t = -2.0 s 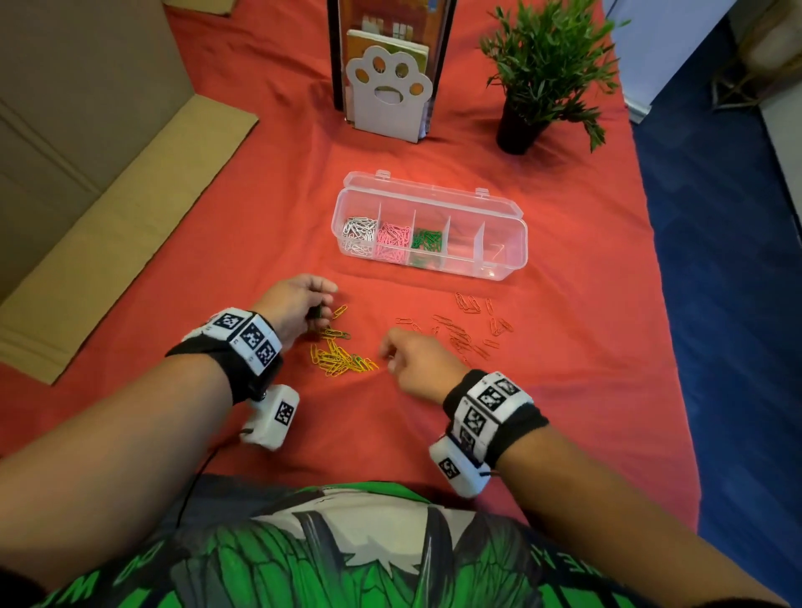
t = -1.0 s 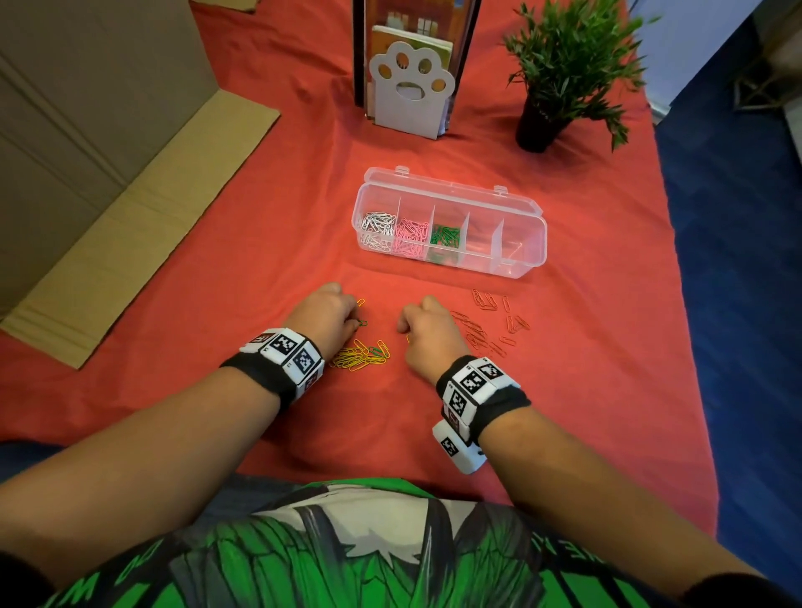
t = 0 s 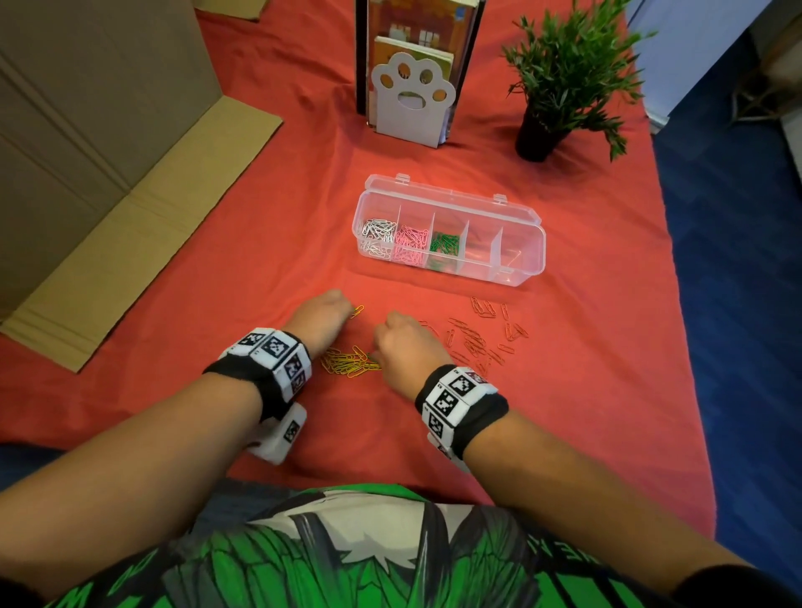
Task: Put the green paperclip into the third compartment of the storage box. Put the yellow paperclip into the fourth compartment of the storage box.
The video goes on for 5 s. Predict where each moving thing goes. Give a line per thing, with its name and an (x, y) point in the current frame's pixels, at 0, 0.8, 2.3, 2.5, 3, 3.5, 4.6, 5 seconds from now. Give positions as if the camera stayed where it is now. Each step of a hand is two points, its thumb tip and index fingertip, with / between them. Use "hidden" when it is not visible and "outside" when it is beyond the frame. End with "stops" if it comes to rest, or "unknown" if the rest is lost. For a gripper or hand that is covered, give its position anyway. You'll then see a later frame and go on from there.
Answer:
green paperclips: hidden (419, 240) (445, 245) stops
yellow paperclips: (348, 362) (348, 362) (367, 342) (384, 340) (377, 341) (373, 342) (382, 341) (380, 340)
left hand: (352, 314)/(352, 326) (434, 219)/(443, 221) (365, 361)/(364, 330) (373, 342)/(380, 333) (354, 330)/(366, 309) (349, 317)/(355, 315) (366, 330)/(374, 313) (363, 326)/(361, 328)
right hand: (385, 351)/(384, 344) (498, 280)/(488, 272) (417, 348)/(410, 338) (422, 339)/(423, 337) (418, 331)/(409, 323) (392, 344)/(390, 332) (409, 320)/(398, 314) (401, 332)/(396, 329)

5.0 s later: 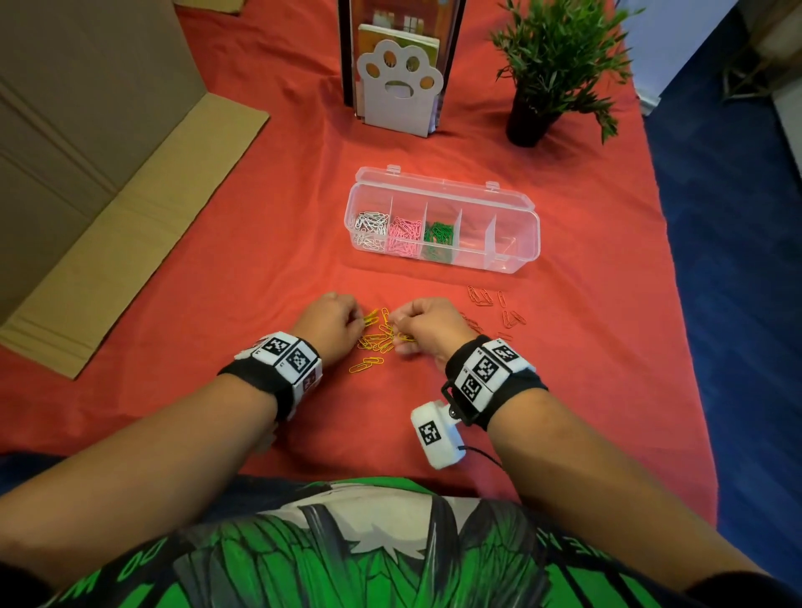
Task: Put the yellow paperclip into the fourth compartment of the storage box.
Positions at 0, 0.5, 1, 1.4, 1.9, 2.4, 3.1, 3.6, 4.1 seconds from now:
yellow paperclips: (377, 333) (362, 324) (373, 340) (380, 334) (373, 338) (383, 333) (379, 333) (388, 330) (394, 333)
left hand: (360, 320)/(357, 322) (336, 304)/(354, 307) (358, 343)/(357, 329) (353, 319)/(350, 322) (361, 334)/(353, 328) (358, 335)/(349, 329) (361, 289)/(365, 302) (379, 315)/(372, 319) (368, 306)/(376, 309)
right hand: (398, 324)/(393, 321) (421, 309)/(414, 312) (388, 327)/(398, 314) (412, 315)/(404, 311) (379, 313)/(395, 298) (402, 309)/(404, 304) (390, 331)/(401, 326) (407, 328)/(411, 330) (418, 313)/(424, 317)

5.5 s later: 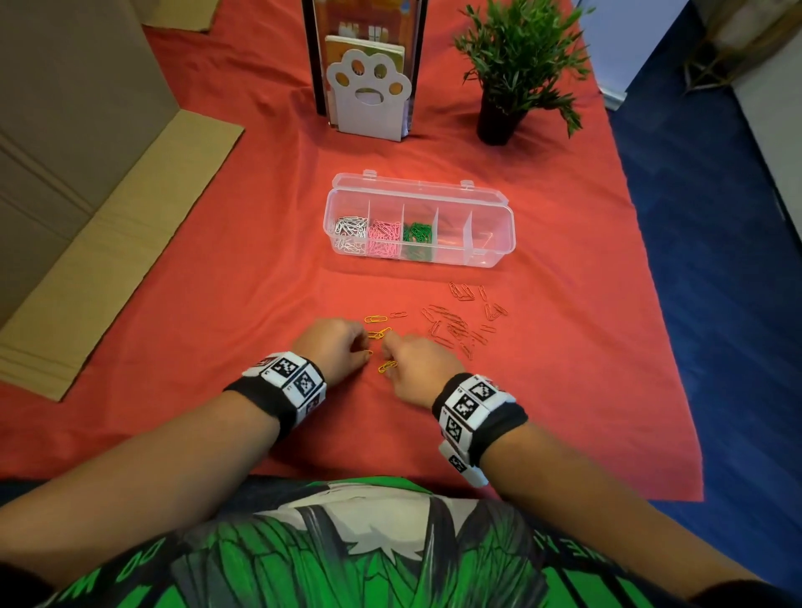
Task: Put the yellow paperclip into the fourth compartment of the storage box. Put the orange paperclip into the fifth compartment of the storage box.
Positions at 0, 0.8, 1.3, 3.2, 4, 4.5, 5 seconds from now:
yellow paperclips: (380, 336) (379, 329) (364, 332) (455, 238) stops
left hand: (368, 352)/(365, 344) (386, 317)/(379, 315) (365, 332)/(354, 335) (453, 193)/(446, 196) (389, 299)/(395, 288) (397, 310)/(408, 306) (386, 310)/(390, 309)
right hand: (389, 369)/(388, 351) (402, 328)/(403, 332) (384, 332)/(377, 319) (505, 217)/(511, 210) (494, 238)/(480, 231) (473, 297)/(458, 281) (472, 309)/(462, 299)

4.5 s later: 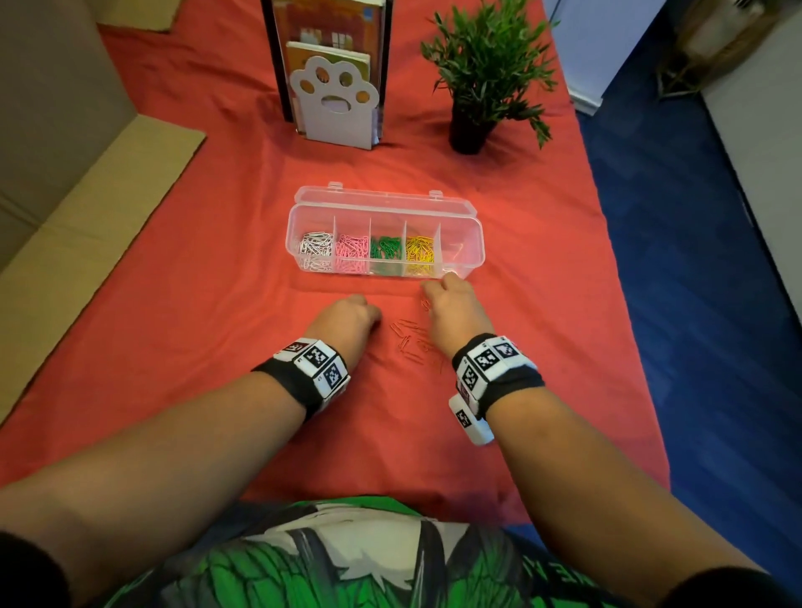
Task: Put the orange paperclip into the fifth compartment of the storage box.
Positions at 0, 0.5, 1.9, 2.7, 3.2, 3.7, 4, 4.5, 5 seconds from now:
orange paperclips: (409, 338) (409, 338) (450, 346) (449, 350) (456, 350) (460, 352) (454, 346) (407, 339) (451, 347)
left hand: (365, 326)/(377, 321) (352, 326)/(358, 325) (391, 312)/(399, 314) (417, 345)/(402, 341) (404, 326)/(427, 327) (447, 340)/(447, 331) (429, 352)/(418, 344) (396, 320)/(411, 326) (425, 348)/(415, 341)
right hand: (443, 312)/(428, 295) (442, 324)/(432, 313) (486, 312)/(473, 310) (466, 327)/(459, 332) (489, 317)/(475, 324) (478, 350)/(478, 339) (441, 356)/(457, 340) (450, 340)/(456, 343) (460, 329)/(462, 328)

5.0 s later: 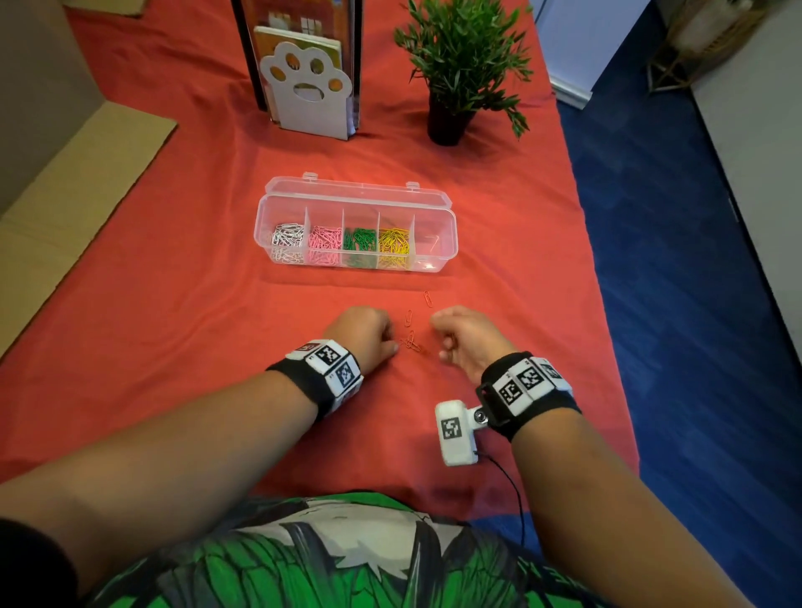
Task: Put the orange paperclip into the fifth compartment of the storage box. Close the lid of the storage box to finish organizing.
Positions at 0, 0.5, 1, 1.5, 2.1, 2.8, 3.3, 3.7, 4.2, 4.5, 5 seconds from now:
orange paperclips: (412, 338) (370, 330) (464, 312) (434, 304) (432, 308) (430, 312) (322, 307) (326, 307) (402, 225) (437, 230) (419, 251)
left hand: (397, 340)/(387, 333) (379, 317)/(384, 317) (416, 315)/(414, 304) (401, 302)/(392, 311) (418, 326)/(402, 324) (401, 316)/(401, 324) (326, 286)/(332, 281) (335, 287)/(348, 286) (415, 211)/(422, 210) (443, 208)/(449, 203) (291, 209)/(274, 166)
right hand: (432, 322)/(433, 320) (424, 337)/(422, 342) (455, 293)/(449, 297) (452, 287)/(451, 291) (438, 297)/(433, 300) (440, 319)/(441, 308) (418, 293)/(416, 300) (409, 307)/(404, 311) (410, 325)/(407, 316) (461, 304)/(463, 313) (434, 215)/(420, 220)

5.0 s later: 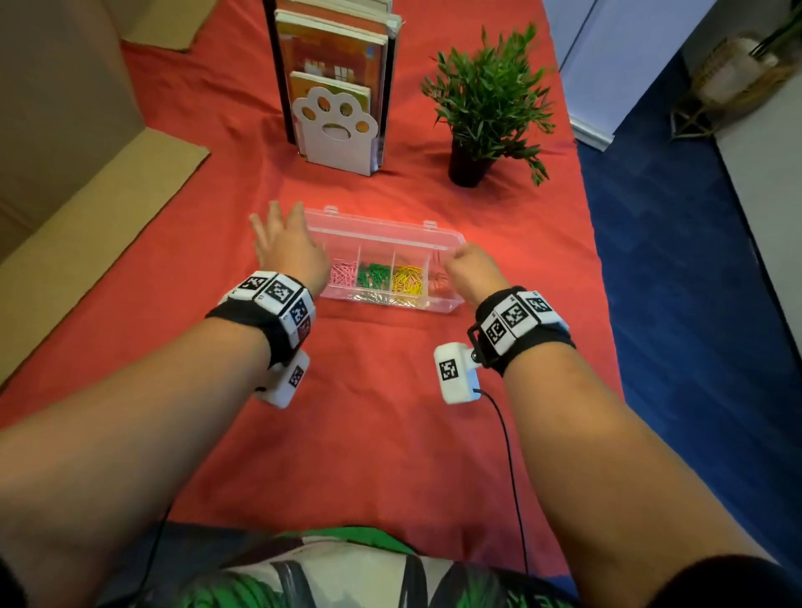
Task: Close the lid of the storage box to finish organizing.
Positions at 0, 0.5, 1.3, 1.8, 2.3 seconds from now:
clear plastic storage box with lid: (380, 262) (363, 271) (363, 278) stops
left hand: (308, 245)/(296, 202) (278, 256)/(284, 243) (252, 237)/(278, 246) (282, 258)/(278, 246) (281, 260)/(276, 247)
right hand: (448, 260)/(434, 263) (449, 270)/(428, 259) (482, 275)/(469, 250) (430, 312)/(426, 268) (306, 296)/(328, 246)

